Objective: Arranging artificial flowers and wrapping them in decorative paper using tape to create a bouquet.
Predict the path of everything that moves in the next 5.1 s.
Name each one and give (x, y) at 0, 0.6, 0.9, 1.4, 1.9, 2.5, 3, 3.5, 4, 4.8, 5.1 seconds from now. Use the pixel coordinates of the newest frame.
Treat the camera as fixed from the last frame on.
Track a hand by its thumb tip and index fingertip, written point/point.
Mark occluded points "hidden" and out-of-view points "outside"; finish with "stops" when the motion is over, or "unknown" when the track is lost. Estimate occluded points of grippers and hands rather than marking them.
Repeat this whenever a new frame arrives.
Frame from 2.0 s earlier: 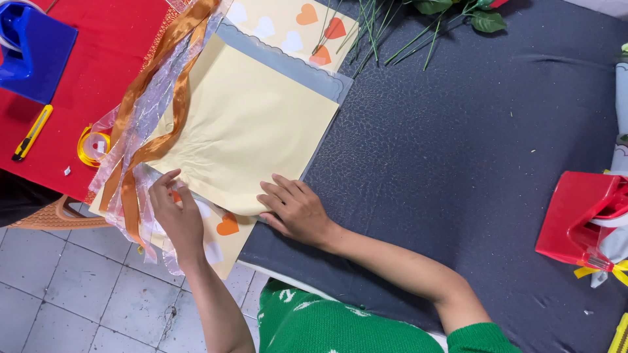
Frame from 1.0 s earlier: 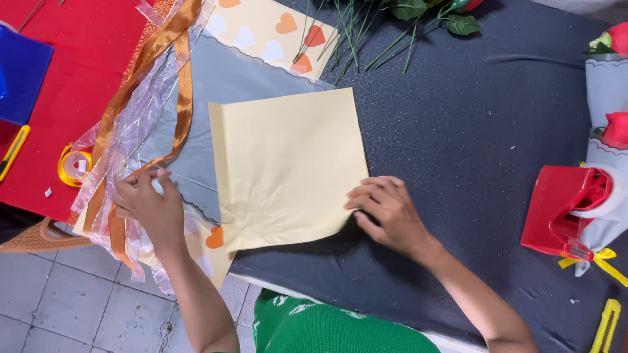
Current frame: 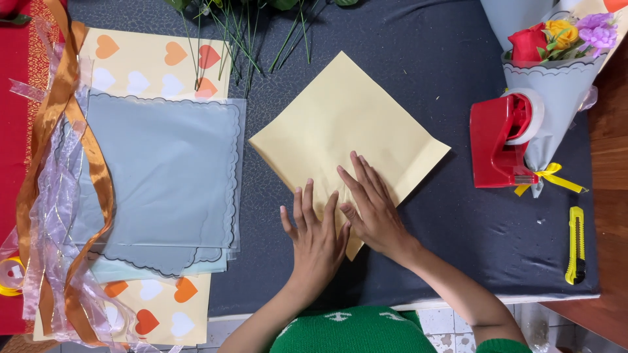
cream square wrapping paper: (348, 149) (345, 166) stops
left hand: (350, 226)/(336, 198) (368, 236)/(349, 199) (371, 240)/(349, 200) (370, 242)/(351, 204) (369, 242)/(349, 209) (371, 235)/(352, 216) (369, 241)/(351, 204) (359, 236)/(351, 202) (354, 224)/(349, 202) (229, 35)/(209, 25) (215, 35)/(218, 30)
right hand: (337, 205)/(335, 169) (339, 196)/(334, 164) (402, 131)/(413, 98) (309, 160)/(291, 145) (287, 200)/(269, 166) (266, 229)/(254, 194) (291, 138)/(290, 111) (325, 135)/(322, 113) (360, 165)/(349, 151) (373, 167)/(361, 161) (374, 166)/(362, 160)

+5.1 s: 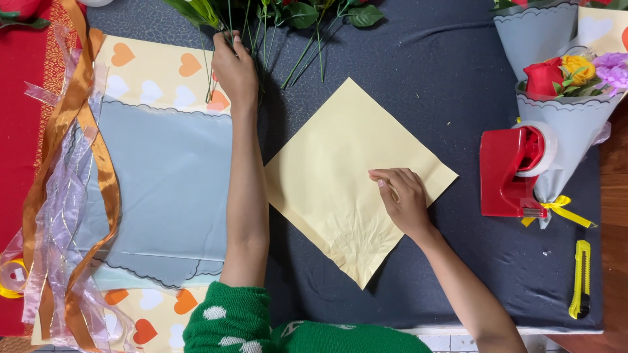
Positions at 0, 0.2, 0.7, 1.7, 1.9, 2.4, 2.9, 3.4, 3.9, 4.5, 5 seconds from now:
bunch of artificial red roses and pale green flowers: (216, 10) (212, 9) (239, 32) (397, 162) (398, 161) (383, 154) (364, 153) (361, 151) (382, 155) (343, 151) (351, 181)
left hand: (233, 41)/(235, 35) (221, 36)/(229, 35) (257, 76)/(271, 89) (343, 219)/(364, 237) (342, 224)/(358, 236) (338, 223)/(362, 229) (334, 209)/(360, 198) (349, 217)/(359, 221) (348, 219)/(359, 224) (336, 214)/(346, 204) (337, 225)/(345, 238)
right hand: (383, 181)/(371, 174) (382, 181)/(371, 174) (383, 182)/(373, 173) (349, 226)/(343, 203) (343, 223)/(337, 201) (348, 217)/(341, 215) (358, 199)/(355, 194) (358, 201)/(352, 201) (363, 198)/(357, 191) (342, 206)/(339, 207) (350, 214)/(346, 222)

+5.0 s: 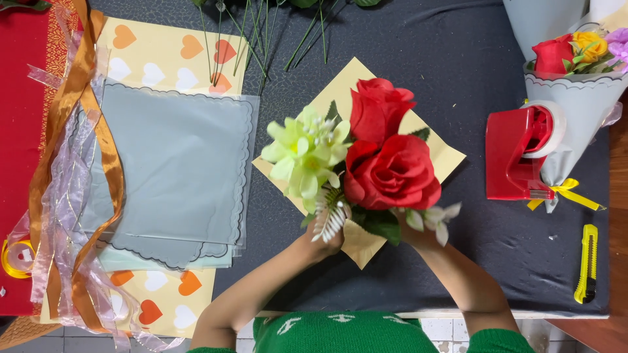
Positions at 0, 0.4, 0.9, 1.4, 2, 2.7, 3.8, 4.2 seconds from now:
bunch of artificial red roses and pale green flowers: (355, 157) (355, 140) (386, 68) (387, 59) (358, 101) (337, 52) (363, 82) (370, 87)
left hand: (341, 204)/(349, 218) (345, 206)/(354, 178) (356, 155)/(369, 172) (358, 139)/(370, 155) (351, 147)/(368, 144) (351, 133)/(357, 126) (370, 152)/(369, 163) (372, 152)/(369, 164)
right hand: (354, 189)/(350, 199) (358, 189)/(355, 205) (382, 155)/(359, 160) (352, 177)/(354, 183) (358, 167)/(358, 166) (340, 174)/(339, 183) (363, 196)/(357, 194) (363, 196)/(359, 199)

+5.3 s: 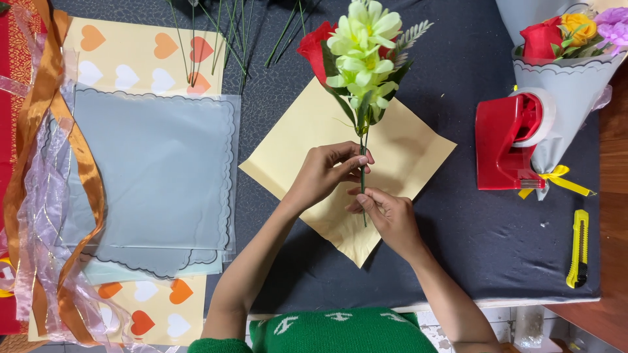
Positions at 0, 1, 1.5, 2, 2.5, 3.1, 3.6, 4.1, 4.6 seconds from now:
bunch of artificial red roses and pale green flowers: (361, 76) (371, 77) (352, 64) (350, 66) (350, 68) (352, 68) (347, 70) (358, 73) (355, 73)
piece of clear tape: hidden hidden hidden hidden (542, 176) (516, 209) (503, 218) (363, 203) (363, 196)
right hand: (357, 195)/(348, 198) (359, 197)/(345, 198) (433, 176)/(419, 170) (536, 159)/(520, 160) (571, 167)/(564, 174) (523, 205)/(514, 208) (511, 215)/(504, 217) (365, 204)/(370, 210) (373, 197)/(382, 203)

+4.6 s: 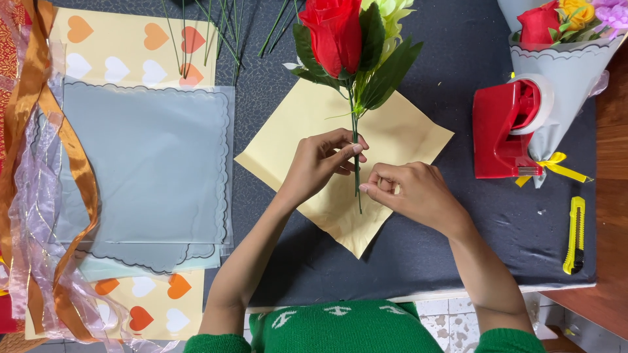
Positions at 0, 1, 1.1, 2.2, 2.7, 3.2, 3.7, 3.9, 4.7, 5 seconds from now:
bunch of artificial red roses and pale green flowers: (351, 59) (354, 58) (354, 57) (354, 59) (358, 58) (352, 57) (356, 58) (358, 60) (354, 54) (338, 52)
piece of clear tape: (361, 185) (357, 177) (357, 177) (356, 171) stops
right hand: (371, 186)/(380, 192) (365, 177)/(379, 185) (362, 175)/(378, 183) (362, 176)/(374, 179) (369, 173)/(377, 179) (367, 173)/(376, 179) (367, 173)/(375, 179) (367, 173)/(375, 179) (363, 173)/(370, 176) (361, 167)/(368, 178)

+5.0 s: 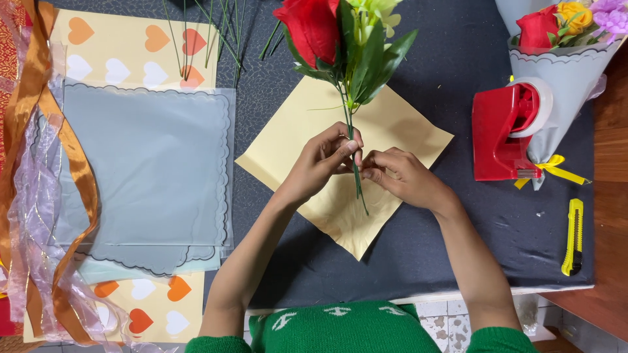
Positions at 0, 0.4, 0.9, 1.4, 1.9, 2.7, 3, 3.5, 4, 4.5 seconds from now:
bunch of artificial red roses and pale green flowers: (339, 55) (329, 54) (337, 62) (320, 56) (305, 58) (320, 60) (329, 65) (324, 63) (295, 60) (304, 64)
left hand: (359, 143)/(365, 144) (362, 144)/(370, 143) (372, 149)/(378, 150) (356, 137)/(364, 135) (351, 132)/(358, 132) (351, 135)/(358, 136) (357, 140)/(365, 141) (360, 142)/(367, 141) (349, 131)/(356, 128) (357, 136)/(362, 131)
right hand: (362, 169)/(369, 180) (356, 177)/(366, 183) (357, 183)/(370, 178) (363, 186)/(361, 172) (353, 165)/(367, 163) (364, 164)/(365, 170) (363, 162)/(362, 172) (370, 163)/(360, 159) (371, 165)/(368, 156) (362, 166)/(355, 162)

